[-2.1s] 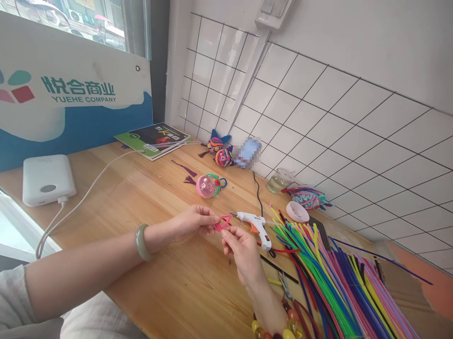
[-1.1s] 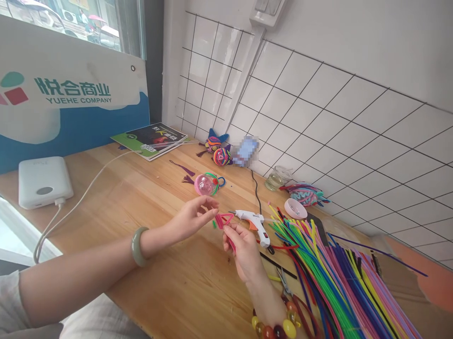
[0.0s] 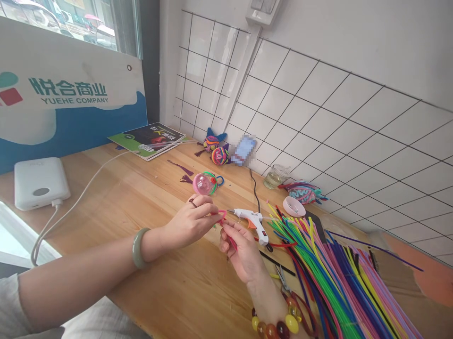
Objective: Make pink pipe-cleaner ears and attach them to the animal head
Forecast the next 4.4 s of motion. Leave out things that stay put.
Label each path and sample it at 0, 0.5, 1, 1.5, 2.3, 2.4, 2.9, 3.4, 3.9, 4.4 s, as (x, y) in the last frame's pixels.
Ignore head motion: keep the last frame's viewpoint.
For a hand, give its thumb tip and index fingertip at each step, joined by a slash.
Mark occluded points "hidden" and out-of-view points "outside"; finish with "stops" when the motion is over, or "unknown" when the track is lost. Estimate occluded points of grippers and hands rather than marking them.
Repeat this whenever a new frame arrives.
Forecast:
left hand: (214, 221)/(226, 217) (215, 223)/(226, 220) (218, 217)/(219, 220) (218, 212)/(220, 217) (218, 219)/(222, 215) (218, 215)/(221, 217) (217, 217)/(216, 221) stops
right hand: (225, 224)/(222, 224) (225, 225)/(222, 225) (226, 224)/(223, 224) (220, 223)/(216, 223) (220, 224)/(217, 226) (220, 224)/(217, 228) (218, 227)/(217, 232) (218, 227)/(217, 233) (220, 225)/(220, 234) (219, 226)/(217, 231)

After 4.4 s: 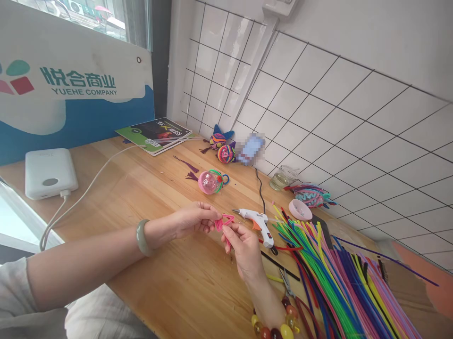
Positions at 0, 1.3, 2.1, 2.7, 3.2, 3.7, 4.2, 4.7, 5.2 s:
left hand: (222, 217)/(222, 220) (224, 215)/(221, 223) (222, 216)/(220, 223) (221, 224)/(218, 228) (223, 226)/(237, 220) (226, 226)/(229, 228) (226, 219)/(229, 226) (226, 221)/(229, 225) (226, 218)/(224, 227)
right hand: (225, 226)/(222, 231) (223, 228)/(222, 233) (223, 231)/(217, 229) (222, 231)/(216, 229) (231, 223)/(226, 223) (228, 225)/(227, 225) (228, 225)/(225, 225) (228, 223)/(229, 223) (225, 224)/(225, 229)

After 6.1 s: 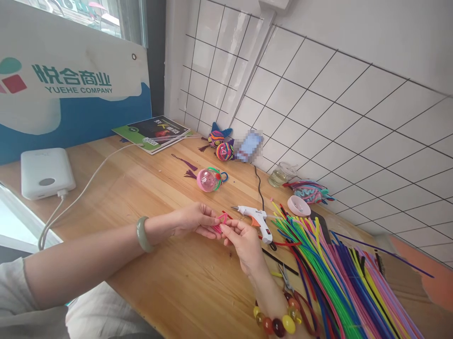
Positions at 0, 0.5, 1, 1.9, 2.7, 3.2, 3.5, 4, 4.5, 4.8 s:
pink pipe-cleaner ear: (222, 221) (220, 221) (222, 219) (224, 219) (222, 218) (223, 233) (220, 244) (224, 215) stops
left hand: (223, 222)/(225, 227) (222, 219)/(225, 224) (223, 211)/(228, 222) (225, 215)/(226, 224) (224, 217)/(224, 223) (223, 233)/(224, 239) (221, 244)/(220, 253) (225, 216)/(227, 221) stops
right hand: (223, 225)/(223, 225) (224, 225)/(222, 225) (229, 222)/(227, 226) (228, 221)/(228, 226) (231, 220)/(227, 225) (228, 232)/(225, 230) (221, 243)/(225, 235) (230, 220)/(226, 218) (226, 222)/(222, 219) (227, 220)/(223, 220)

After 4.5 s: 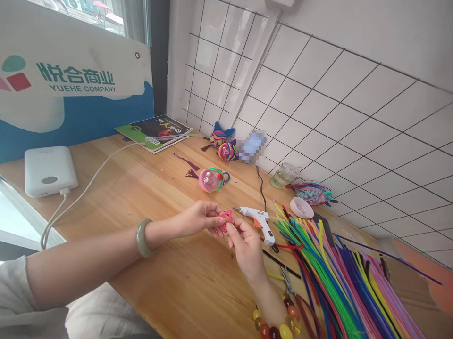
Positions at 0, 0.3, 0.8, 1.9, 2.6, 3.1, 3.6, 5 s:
pink pipe-cleaner ear: (226, 219) (225, 218) (225, 221) (226, 221) (227, 218) (219, 205) (219, 206) (222, 214)
left hand: (229, 220)/(229, 224) (228, 218)/(229, 224) (228, 220)/(227, 224) (226, 220)/(227, 225) (229, 220)/(227, 224) (224, 204)/(220, 208) (223, 207)/(219, 208) (228, 214)/(224, 216)
right hand: (229, 223)/(224, 220) (229, 222)/(225, 221) (229, 221)/(225, 224) (233, 219)/(227, 225) (230, 221)/(226, 228) (238, 219)/(237, 237) (215, 237)/(209, 236) (315, 245)/(306, 241)

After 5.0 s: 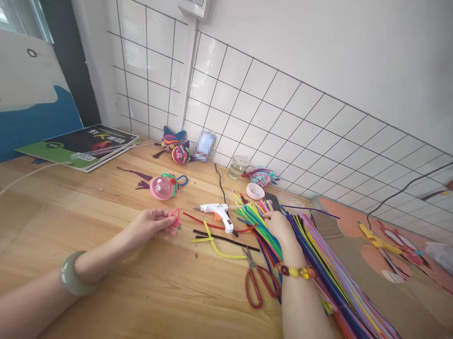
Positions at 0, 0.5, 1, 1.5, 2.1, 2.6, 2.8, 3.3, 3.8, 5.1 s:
pink pipe-cleaner ear: (174, 219) (176, 223) (176, 223) (176, 225) (176, 225) (176, 225) (176, 225) (175, 224) (176, 226) (171, 246)
straight pink pipe cleaner: hidden hidden hidden hidden (266, 200) (260, 202) (262, 202) (267, 199) hidden (194, 242)
left hand: (179, 218)/(178, 221) (181, 221)/(178, 226) (181, 222)/(179, 227) (181, 223)/(178, 228) (182, 223)/(178, 228) (181, 223)/(178, 228) (181, 223)/(178, 228) (180, 223)/(176, 226) (182, 225)/(179, 229) (178, 240)/(192, 223)
right hand: (267, 221)/(261, 219) (263, 214)/(263, 215) (263, 214)/(262, 219) (268, 211)/(269, 213) (270, 205)/(268, 205) (261, 208)/(260, 208) (263, 207)/(263, 204) (264, 203)/(266, 205) unknown

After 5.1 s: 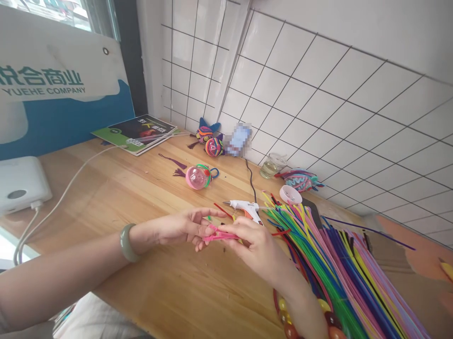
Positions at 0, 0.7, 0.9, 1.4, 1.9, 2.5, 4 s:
pink pipe-cleaner ear: (207, 235) (217, 224) (213, 217) stops
straight pink pipe cleaner: (230, 236) (236, 220) (227, 226) (232, 227) (235, 232) stops
left hand: (215, 232)/(226, 217) (218, 226)/(220, 230) (215, 217)/(216, 220) (215, 218)/(217, 220) (214, 219)/(217, 223) (215, 226)/(219, 223) (215, 218)/(218, 223)
right hand: (229, 239)/(216, 229) (229, 223)/(224, 225) stops

